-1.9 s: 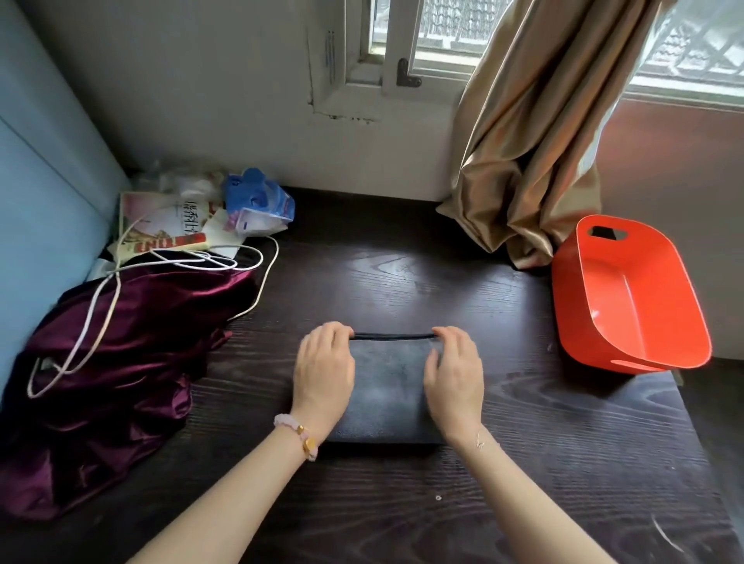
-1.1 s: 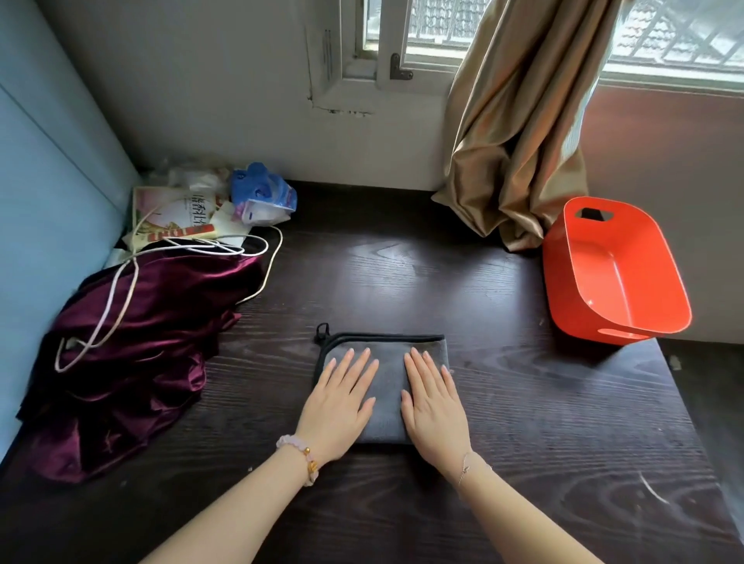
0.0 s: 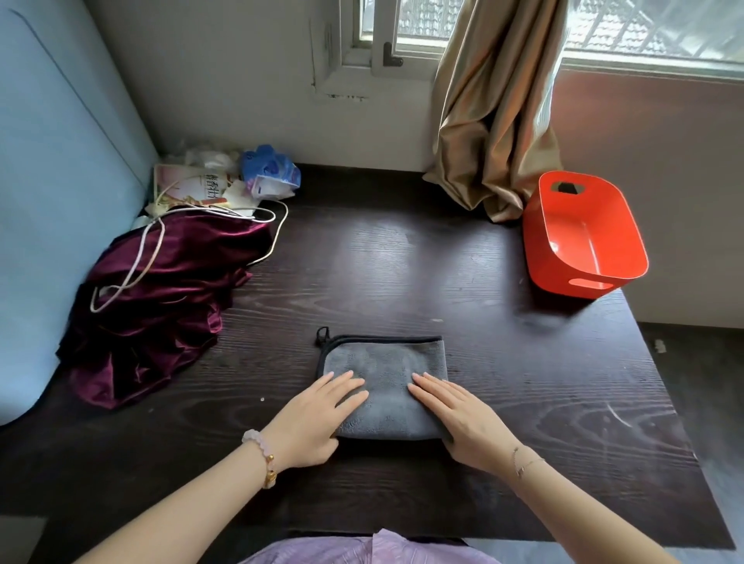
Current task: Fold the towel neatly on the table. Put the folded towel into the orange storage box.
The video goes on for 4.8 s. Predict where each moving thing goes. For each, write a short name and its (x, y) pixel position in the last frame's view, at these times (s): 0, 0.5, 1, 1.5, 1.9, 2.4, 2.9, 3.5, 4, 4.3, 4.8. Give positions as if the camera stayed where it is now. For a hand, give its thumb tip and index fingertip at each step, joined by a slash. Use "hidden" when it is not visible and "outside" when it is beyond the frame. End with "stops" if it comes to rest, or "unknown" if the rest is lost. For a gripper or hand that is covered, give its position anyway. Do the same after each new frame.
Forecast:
gray towel with black trim: (384, 388) (383, 360) (381, 347) (386, 353) (400, 354) (483, 385) (727, 558) outside outside outside (740, 237)
left hand: (326, 447)/(361, 398) (330, 360)/(331, 355) (334, 327)/(317, 327) (337, 326)/(318, 331) (355, 320)/(341, 325) (444, 338)/(443, 346) (692, 457)/(683, 471) outside outside outside (729, 240)/(717, 246)
right hand: (448, 440)/(410, 384) (428, 369)/(427, 362) (421, 331)/(445, 331) (419, 349)/(431, 349) (439, 354)/(441, 355) (552, 398)/(538, 398) outside outside outside outside outside

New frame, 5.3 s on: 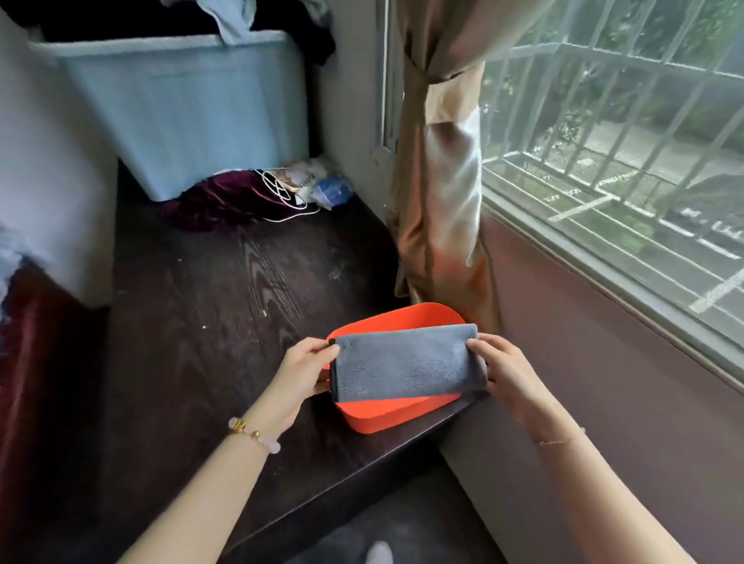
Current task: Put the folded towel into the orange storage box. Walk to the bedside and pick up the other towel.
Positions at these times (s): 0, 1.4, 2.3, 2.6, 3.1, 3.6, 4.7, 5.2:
gray towel with black trim: (407, 363) (401, 379) (405, 380) (405, 380) (405, 380) (405, 380) (405, 380) hidden
left hand: (338, 346)/(342, 346) (347, 374)/(355, 374) (347, 375)/(359, 376) (364, 354)/(378, 337) (373, 313)/(388, 322) (338, 312)/(351, 315) unknown
right hand: (467, 343)/(458, 340) (422, 356)/(409, 353) (428, 347)/(408, 338) (426, 342)/(409, 333) (426, 306)/(415, 323) (427, 300)/(416, 309) outside unknown

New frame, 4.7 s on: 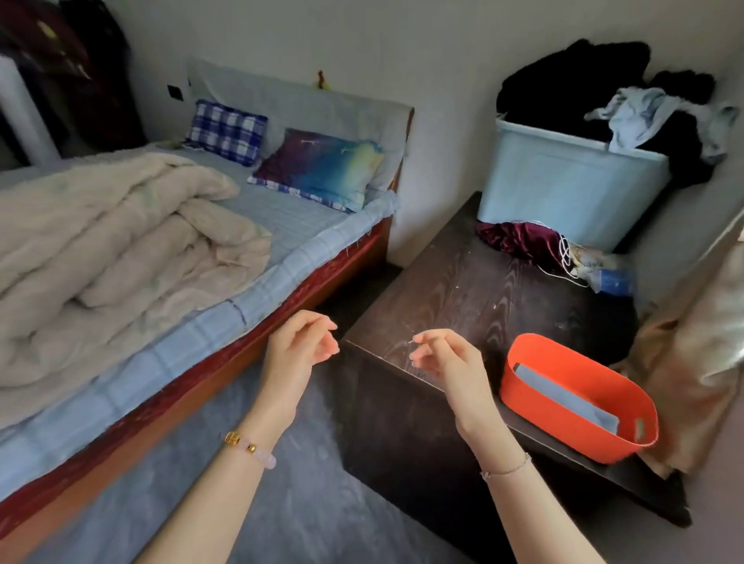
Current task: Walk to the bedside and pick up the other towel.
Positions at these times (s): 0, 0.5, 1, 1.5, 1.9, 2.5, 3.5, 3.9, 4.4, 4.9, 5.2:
left hand: (325, 321)/(337, 329) outside unknown
right hand: (431, 336)/(412, 342) (4, 348)/outside outside unknown

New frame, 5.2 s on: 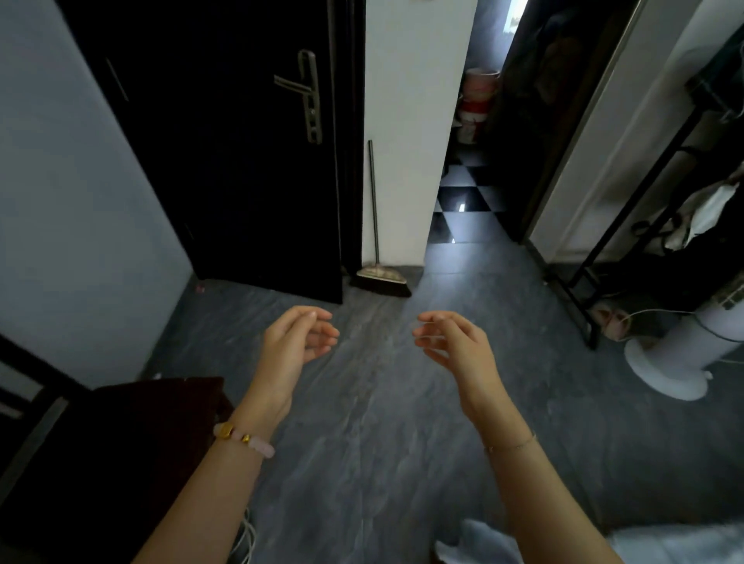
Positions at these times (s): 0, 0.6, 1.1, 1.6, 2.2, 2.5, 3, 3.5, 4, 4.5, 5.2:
left hand: (313, 313)/(331, 318) (417, 189)/(427, 194) (542, 191)/(548, 194) (671, 202)/(679, 208) outside outside outside outside outside outside outside
right hand: (435, 320)/(418, 319) (490, 213)/(476, 208) (607, 230)/(592, 220) outside/(732, 245) outside outside outside outside outside outside outside

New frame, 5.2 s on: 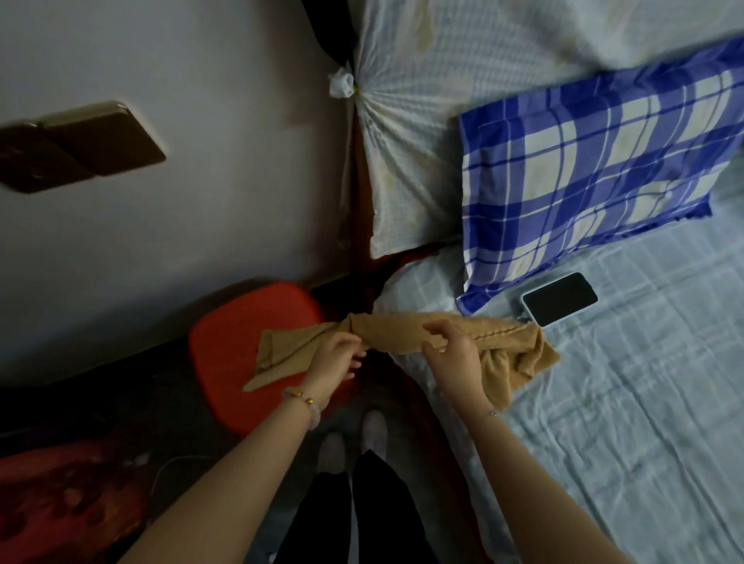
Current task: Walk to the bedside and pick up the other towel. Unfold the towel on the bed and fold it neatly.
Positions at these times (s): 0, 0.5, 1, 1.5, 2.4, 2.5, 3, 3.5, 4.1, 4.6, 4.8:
tan towel: (405, 333) (412, 331) (411, 333) (423, 347) outside outside outside outside outside outside outside
left hand: (355, 342)/(363, 341) (400, 338)/(380, 307) (392, 332)/(388, 326) (403, 332)/(390, 309) outside outside outside outside outside outside outside
right hand: (425, 343)/(422, 332) (434, 345)/(439, 319) (431, 343)/(432, 324) (451, 356)/(457, 335) outside outside outside outside outside outside outside

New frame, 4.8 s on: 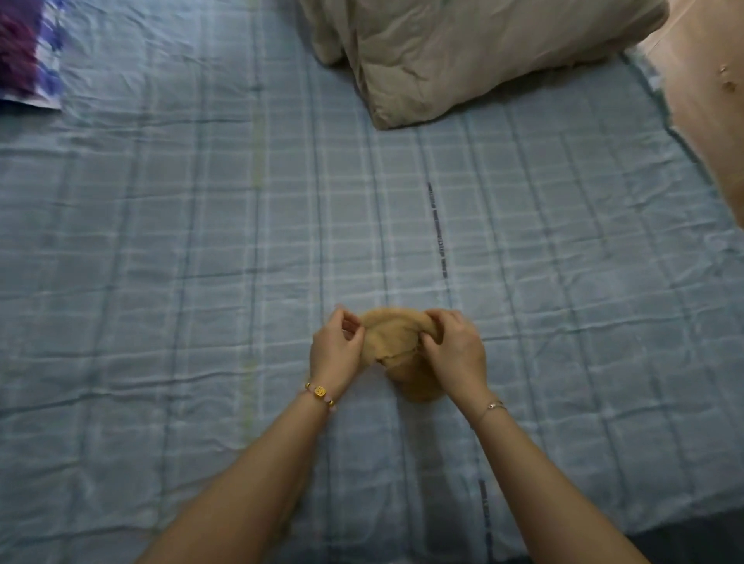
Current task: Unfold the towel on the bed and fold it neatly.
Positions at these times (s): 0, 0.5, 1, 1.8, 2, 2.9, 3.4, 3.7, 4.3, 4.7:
tan towel: (393, 335) (371, 340) (363, 330) (326, 396) (325, 398) (310, 393) (300, 379) (298, 347) (301, 323) (301, 323)
left hand: (362, 326)/(361, 325) (311, 404)/(300, 376) (278, 440)/(274, 432) (213, 421)/(223, 393) (251, 431)/(256, 409) (266, 425)/(252, 408) (259, 380)/(248, 368) (201, 350)/(204, 336) (167, 298)/(177, 290) (176, 332)/(183, 320)
right hand: (425, 339)/(425, 319) (444, 370)/(449, 333) (452, 376)/(454, 361) (478, 387)/(478, 370) (413, 401)/(410, 384) (301, 389)/(309, 393) (292, 332)/(294, 333) (300, 294)/(301, 296) (309, 273)/(308, 267) (315, 309)/(315, 303)

